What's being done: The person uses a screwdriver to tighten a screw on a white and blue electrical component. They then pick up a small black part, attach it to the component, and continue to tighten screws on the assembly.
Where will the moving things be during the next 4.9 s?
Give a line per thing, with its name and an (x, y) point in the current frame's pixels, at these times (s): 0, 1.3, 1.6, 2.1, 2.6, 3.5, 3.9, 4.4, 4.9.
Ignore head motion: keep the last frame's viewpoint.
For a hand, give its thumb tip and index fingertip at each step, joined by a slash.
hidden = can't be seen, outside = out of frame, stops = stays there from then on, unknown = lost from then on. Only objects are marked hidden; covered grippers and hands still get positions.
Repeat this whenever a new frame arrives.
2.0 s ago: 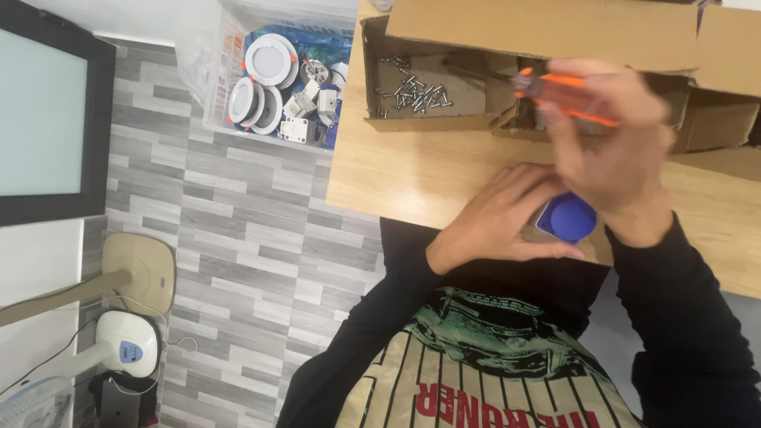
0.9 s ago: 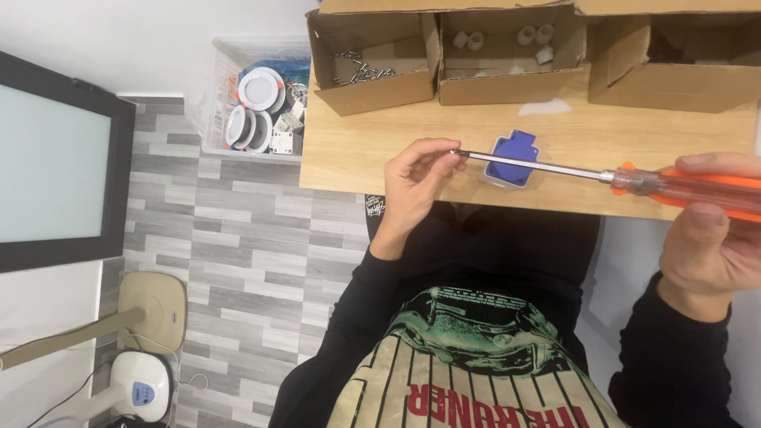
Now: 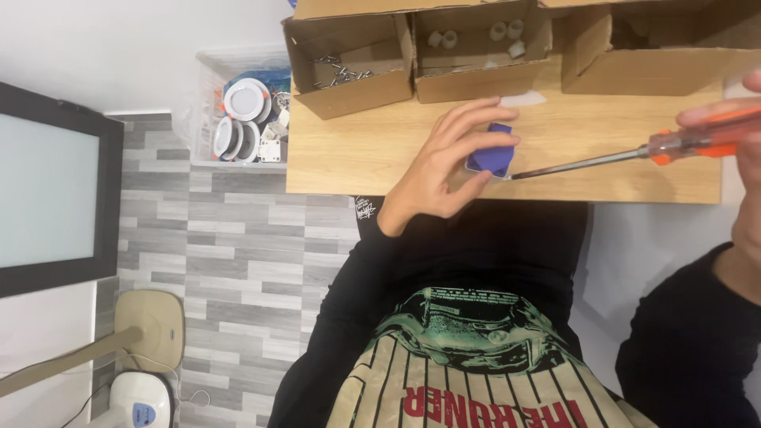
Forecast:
orange-handled screwdriver: (666, 149) (609, 123) (612, 118) (605, 140) (609, 127) (612, 126) (608, 142) (604, 133) (606, 139)
small metal screw: (508, 178) (522, 165) stops
left hand: (492, 173)/(514, 145) (494, 189)/(514, 141) stops
right hand: outside/(735, 79) (616, 138)/(672, 30) (560, 119)/(637, 46) (621, 152)/(627, 66) (546, 144)/(626, 56) (552, 140)/(639, 57) (627, 150)/(644, 73) (548, 147)/(620, 75) (623, 151)/(656, 53)

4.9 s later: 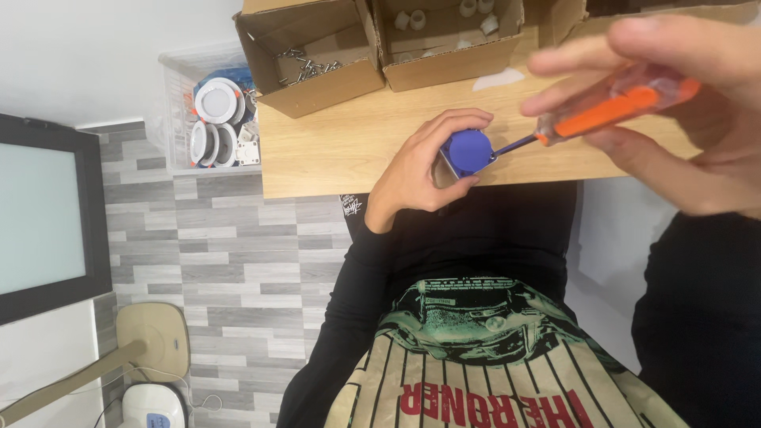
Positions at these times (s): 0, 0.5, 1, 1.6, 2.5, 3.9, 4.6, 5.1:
orange-handled screwdriver: (573, 121) (574, 100) (566, 110) (565, 104) (574, 101) (569, 113) (560, 90) (557, 82)
small metal screw: (491, 156) (494, 157) (493, 157) (496, 159) (507, 160) (518, 156) stops
left hand: (473, 179)/(487, 126) (475, 180)/(488, 126) (474, 180)/(488, 127) (473, 180)/(488, 127) (478, 180)/(491, 129) (490, 183)/(494, 141) (494, 185)/(493, 137) (493, 191)/(487, 137)
right hand: (594, 131)/(616, 23) (518, 111)/(594, 25) (585, 128)/(603, 12) (499, 106)/(558, 36) (513, 112)/(558, 43) (561, 136)/(551, 73) (556, 111)/(554, 10) (492, 82)/outside

